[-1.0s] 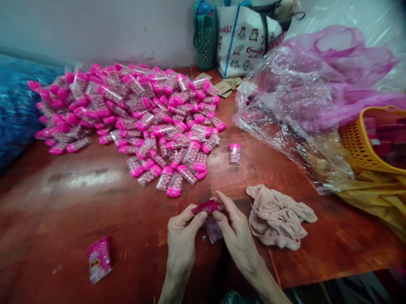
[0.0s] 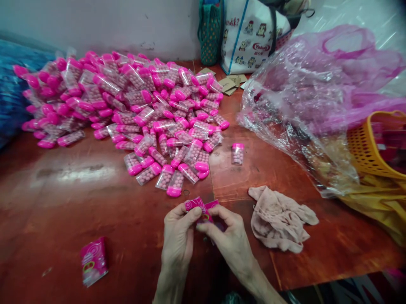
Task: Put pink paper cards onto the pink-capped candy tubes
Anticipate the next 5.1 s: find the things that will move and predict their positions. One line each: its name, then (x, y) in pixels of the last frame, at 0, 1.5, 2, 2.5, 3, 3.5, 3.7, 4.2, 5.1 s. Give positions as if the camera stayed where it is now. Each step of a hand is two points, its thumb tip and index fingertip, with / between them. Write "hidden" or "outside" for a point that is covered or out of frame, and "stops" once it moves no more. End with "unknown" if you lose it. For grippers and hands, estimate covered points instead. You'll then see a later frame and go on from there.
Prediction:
pink printed card sleeve: (199, 209) (196, 210) (189, 214) (169, 210) (159, 220) (169, 218) (175, 207) (180, 197) (188, 195)
pink-capped candy tube: (237, 154) (237, 154) (237, 154) (235, 151) (192, 223) (195, 231) (199, 224) (203, 212) (204, 216)
left hand: (202, 208)/(198, 206) (192, 211)/(187, 210) (191, 221)/(192, 216) (155, 200)/(156, 201) (143, 211)/(145, 215) (156, 206)/(155, 199) (162, 206)/(167, 192) (189, 204)/(189, 201) (187, 208)/(200, 197)
right hand: (199, 225)/(202, 223) (205, 210)/(204, 220) (199, 215)/(198, 222) (235, 150)/(238, 144) (180, 236)/(185, 204) (182, 242)/(181, 221) (188, 233)/(188, 210) (193, 220)/(197, 228) (193, 223)/(193, 231)

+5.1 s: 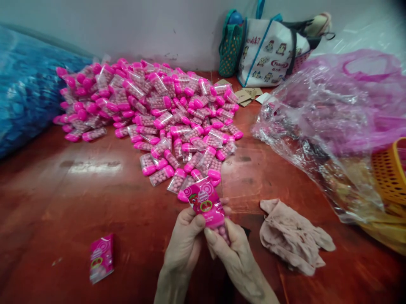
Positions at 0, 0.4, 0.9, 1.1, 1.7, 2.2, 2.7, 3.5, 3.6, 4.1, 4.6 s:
pink printed card sleeve: (204, 202) (204, 200) (207, 206) (208, 205) (215, 203) (219, 199) (213, 206) (208, 201) (212, 201) (215, 204) (215, 204)
pink-capped candy tube: (217, 225) (215, 223) (216, 228) (216, 227) (220, 224) (224, 215) (217, 220) (210, 215) (213, 213) (214, 206) (213, 202)
left hand: (206, 215)/(216, 205) (207, 211)/(216, 203) (200, 217)/(217, 206) (215, 217)/(220, 209) (210, 209)/(220, 212) (216, 213)/(225, 214) (221, 214)/(228, 209) (208, 203)/(219, 203) (211, 203)/(223, 203) (214, 206)/(229, 206) (213, 207)/(229, 205)
right hand: (208, 231)/(206, 239) (211, 228)/(209, 227) (208, 235)/(205, 234) (209, 236)/(205, 234) (210, 228)/(211, 236) (218, 220)/(219, 235) (205, 233)/(203, 224) (210, 232)/(205, 222) (211, 228)/(207, 218) (215, 219)/(208, 211) (217, 215)/(210, 213)

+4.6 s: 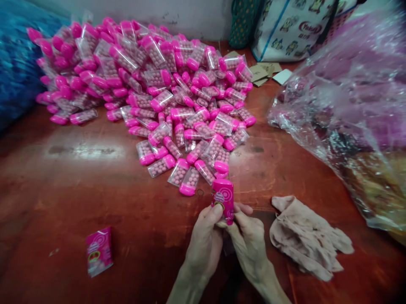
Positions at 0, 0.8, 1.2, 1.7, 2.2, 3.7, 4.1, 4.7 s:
pink printed card sleeve: (223, 202) (222, 202) (222, 201) (222, 199) (222, 199) hidden (120, 268) (120, 268)
pink-capped candy tube: (223, 202) (222, 202) (222, 201) (222, 199) (222, 199) hidden (120, 268) (120, 268)
right hand: (226, 216)/(216, 211) (218, 220)/(214, 204) (217, 217)/(212, 204) (216, 214)/(212, 204) (216, 215)/(212, 207) (245, 213)/(243, 221) (234, 228)/(236, 221) (235, 220)/(231, 218)

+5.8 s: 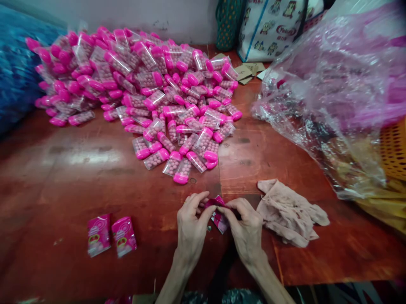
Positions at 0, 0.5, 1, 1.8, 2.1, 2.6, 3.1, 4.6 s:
pink printed card sleeve: (214, 204) (239, 195) (228, 202) (214, 200) (208, 202) (196, 204) (192, 198) (172, 191)
pink-capped candy tube: (212, 150) (212, 150) (212, 150) (212, 150) (212, 150) (212, 150) (212, 150) (206, 169)
left hand: (212, 205)/(210, 194) (211, 204)/(214, 195) (230, 202)/(232, 196) (211, 201)/(209, 197) (203, 205)/(202, 209) (191, 194)/(194, 193) (185, 188)/(190, 190) (158, 183)/(165, 182)
right hand: (223, 207)/(224, 211) (243, 198)/(236, 199) (232, 202)/(228, 217) (221, 198)/(218, 212) (213, 199)/(209, 210) (213, 196)/(208, 214) (202, 201)/(199, 207) (219, 171)/(210, 156)

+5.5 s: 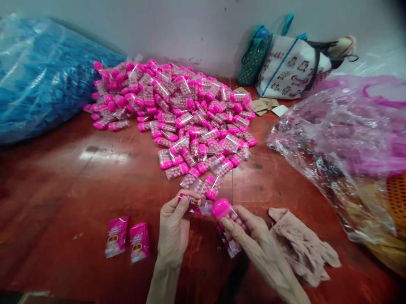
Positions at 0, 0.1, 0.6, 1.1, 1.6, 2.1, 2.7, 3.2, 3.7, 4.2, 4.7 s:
pink printed card sleeve: (194, 203) (195, 204) (201, 215) (201, 212) (202, 211) (202, 207) (201, 207) (201, 212) (202, 221) stops
pink-capped candy tube: (228, 215) (227, 216) (229, 228) (225, 226) (227, 228) (227, 221) (223, 222) (227, 227) (228, 235) stops
left hand: (188, 196)/(195, 197) (189, 198)/(197, 198) (196, 204)/(205, 205) (200, 214)/(208, 205) (205, 214)/(209, 208) (206, 207)/(206, 205) (206, 205)/(207, 200) (208, 210)/(207, 202) (203, 213)/(211, 208) (206, 210)/(211, 205) (206, 213)/(212, 210)
right hand: (224, 219)/(225, 228) (223, 219)/(224, 231) (222, 229)/(224, 242) (222, 224)/(219, 236) (225, 225)/(217, 231) (223, 223)/(219, 221) (219, 220)/(214, 223) (220, 230)/(216, 223) (222, 238)/(218, 232) stops

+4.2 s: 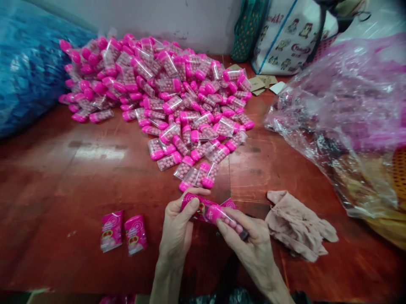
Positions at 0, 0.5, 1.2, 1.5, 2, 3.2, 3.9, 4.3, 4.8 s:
pink printed card sleeve: (198, 207) (199, 208) (199, 204) (199, 203) (203, 193) (207, 195) (209, 188) (219, 191) (223, 193)
pink-capped candy tube: (226, 220) (226, 221) (225, 215) (223, 215) (224, 212) (224, 215) (219, 206) (224, 210) (227, 214)
left hand: (200, 199)/(205, 194) (201, 202)/(207, 199) (205, 204)/(208, 199) (206, 206)/(206, 194) (214, 203)/(211, 192) (215, 211)/(223, 205) (217, 200)/(221, 193) (225, 208)/(227, 198) (225, 206)/(227, 199)
right hand: (219, 223)/(216, 216) (219, 224)/(215, 219) (219, 216)/(215, 213) (219, 220)/(216, 216) (219, 217)/(216, 208) (218, 219)/(213, 217) (233, 205)/(227, 201) (228, 205)/(227, 200) (241, 203)/(240, 210)

